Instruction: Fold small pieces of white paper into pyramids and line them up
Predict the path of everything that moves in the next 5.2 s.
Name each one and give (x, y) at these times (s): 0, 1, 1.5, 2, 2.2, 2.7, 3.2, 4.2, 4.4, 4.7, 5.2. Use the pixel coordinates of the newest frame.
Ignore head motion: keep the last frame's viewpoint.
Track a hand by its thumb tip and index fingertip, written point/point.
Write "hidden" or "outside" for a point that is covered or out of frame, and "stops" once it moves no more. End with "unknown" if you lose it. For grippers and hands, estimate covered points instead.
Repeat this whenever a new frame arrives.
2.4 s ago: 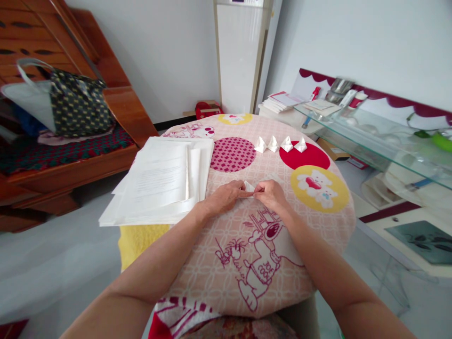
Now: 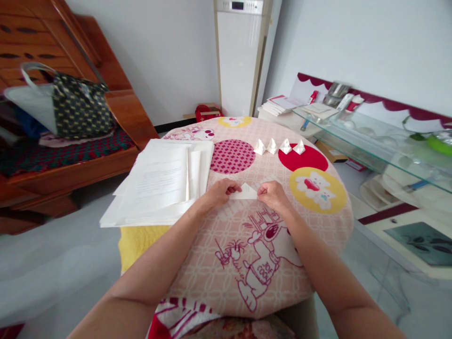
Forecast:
small folded white paper: (245, 193) (249, 181) (247, 179) (249, 180) (249, 181) (248, 180) (246, 180) (241, 176) (247, 183) (248, 189) (248, 194)
left hand: (225, 197)/(240, 193) (237, 166)/(237, 164) (246, 176)/(245, 173) (246, 178)/(247, 175) (246, 178)/(247, 175) (245, 177)/(247, 175) (243, 177)/(245, 173) (238, 173)/(238, 179) (244, 180)/(245, 185) (247, 186)/(249, 192) (250, 190)/(246, 195)
right hand: (261, 198)/(258, 198) (251, 184)/(255, 185) (250, 177)/(249, 182) (249, 178)/(248, 184) (249, 179)/(247, 184) (249, 178)/(248, 182) (250, 177)/(251, 183) (254, 176)/(250, 183) (259, 173)/(250, 176) (253, 179)/(251, 185) (254, 187)/(253, 188)

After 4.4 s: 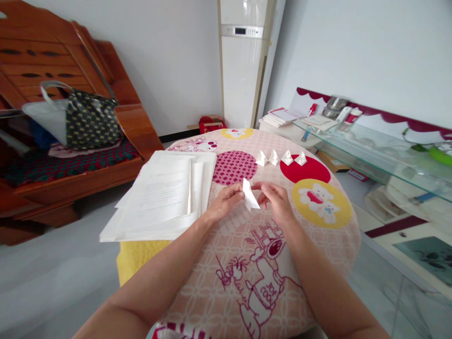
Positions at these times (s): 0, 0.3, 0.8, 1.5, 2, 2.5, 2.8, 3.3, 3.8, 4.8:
small folded white paper: (250, 196) (251, 202) (251, 207) (251, 206) (251, 206) (252, 208) (252, 209) (253, 209) (253, 208) (253, 214)
left hand: (247, 193)/(248, 198) (250, 199)/(252, 205) (253, 203)/(249, 209) (257, 203)/(252, 197) (251, 200)/(247, 203) (250, 202)/(246, 206) (249, 203)/(247, 206) (252, 199)/(252, 201) (251, 197)/(250, 204) (257, 201)/(249, 208)
right hand: (262, 186)/(253, 188) (256, 192)/(254, 198) (257, 201)/(256, 201) (257, 196)/(256, 200) (255, 196)/(256, 202) (253, 198)/(258, 206) (254, 199)/(261, 207) (256, 202)/(260, 206) (254, 201)/(262, 209) (255, 198)/(258, 207)

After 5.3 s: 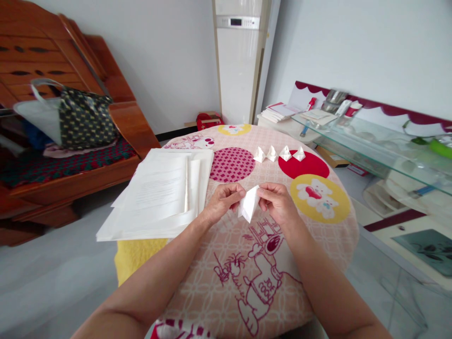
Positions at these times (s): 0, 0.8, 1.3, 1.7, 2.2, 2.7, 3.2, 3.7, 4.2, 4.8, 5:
small folded white paper: (249, 202) (238, 194) (247, 197) (246, 203) (248, 203) (250, 206) stops
left hand: (247, 192)/(241, 201) (233, 186)/(229, 191) (245, 199)/(242, 196) (250, 197)/(245, 196) (255, 204)/(249, 195) (251, 200)/(248, 198) (250, 198)/(248, 202) (250, 199)/(247, 203) (250, 193)/(246, 202) (251, 199)/(249, 200) (251, 198)/(250, 200)
right hand: (256, 190)/(258, 198) (266, 191)/(259, 183) (254, 195)/(251, 191) (254, 195)/(251, 194) (254, 194)/(253, 196) stops

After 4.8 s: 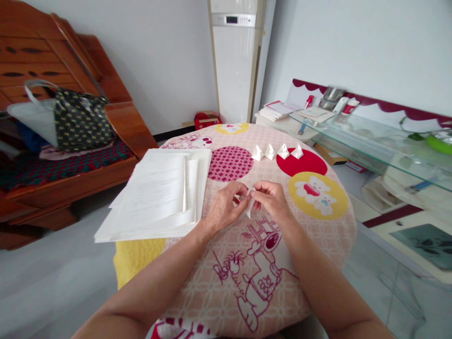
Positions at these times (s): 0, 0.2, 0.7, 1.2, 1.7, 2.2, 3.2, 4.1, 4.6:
small folded white paper: (250, 203) (251, 203) (249, 200) (249, 200) (248, 207) (247, 201) (246, 199) (256, 195) (243, 214)
left hand: (250, 197)/(247, 198) (249, 196)/(248, 198) (247, 192)/(247, 191) (249, 190)/(244, 198) (251, 193)/(245, 199) (249, 193)/(243, 199) (245, 192)/(241, 197) (245, 188)/(249, 190) (240, 199)/(243, 194)
right hand: (251, 194)/(252, 197) (250, 193)/(252, 197) (250, 191)/(252, 198) (256, 184)/(257, 196) (251, 190)/(254, 197) (252, 189)/(255, 198) (249, 204)/(248, 203) (262, 191)/(259, 196) (248, 219)/(249, 220)

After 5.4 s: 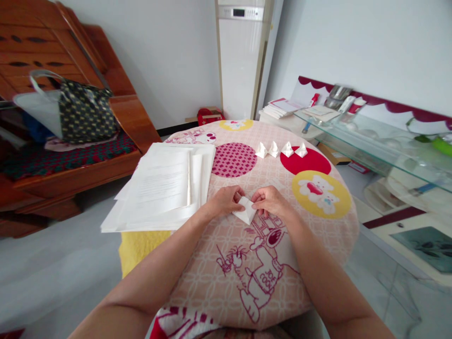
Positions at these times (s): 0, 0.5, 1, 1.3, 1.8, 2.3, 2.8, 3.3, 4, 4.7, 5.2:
small folded white paper: (245, 211) (247, 211) (243, 188) (243, 185) (242, 184) (245, 186) (249, 190) (251, 192) (250, 201) stops
left hand: (243, 209)/(245, 200) (241, 210)/(242, 201) (243, 185)/(240, 178) (242, 183)/(238, 178) (241, 182)/(237, 178) (244, 184)/(240, 180) (247, 186)/(244, 182) (247, 186)/(244, 192) (249, 191)/(248, 195) stops
right hand: (253, 207)/(252, 204) (254, 208)/(252, 203) (251, 193)/(252, 200) (248, 193)/(251, 203) (248, 192)/(251, 201) (252, 188)/(253, 194) (257, 184)/(257, 195) (257, 185)/(256, 179) (252, 191)/(254, 192) (253, 193)/(254, 195) (252, 194)/(255, 197)

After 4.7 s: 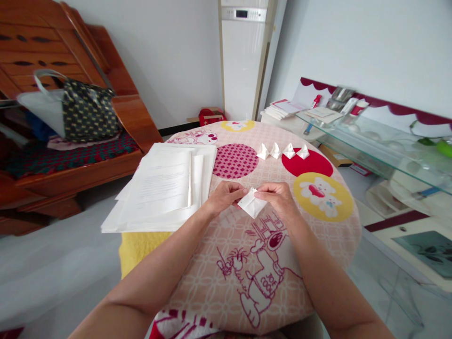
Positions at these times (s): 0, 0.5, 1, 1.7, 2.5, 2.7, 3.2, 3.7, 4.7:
small folded white paper: (252, 202) (253, 204) (252, 204) (253, 204) (261, 195) (261, 195) (260, 193) (260, 199) (250, 192)
left hand: (253, 191)/(246, 200) (252, 193)/(248, 200) (251, 193)/(248, 200) (248, 192)/(247, 198) (259, 203)/(252, 203) (258, 202)/(252, 204) (253, 191)/(248, 198) (256, 197)/(250, 200) (248, 184)/(241, 193)
right hand: (254, 194)/(255, 197) (253, 196)/(256, 199) (252, 194)/(256, 199) (254, 191)/(257, 192) (264, 184)/(267, 189) (264, 185)/(267, 189) (264, 184)/(266, 188) (259, 188)/(262, 194) (255, 189)/(258, 197)

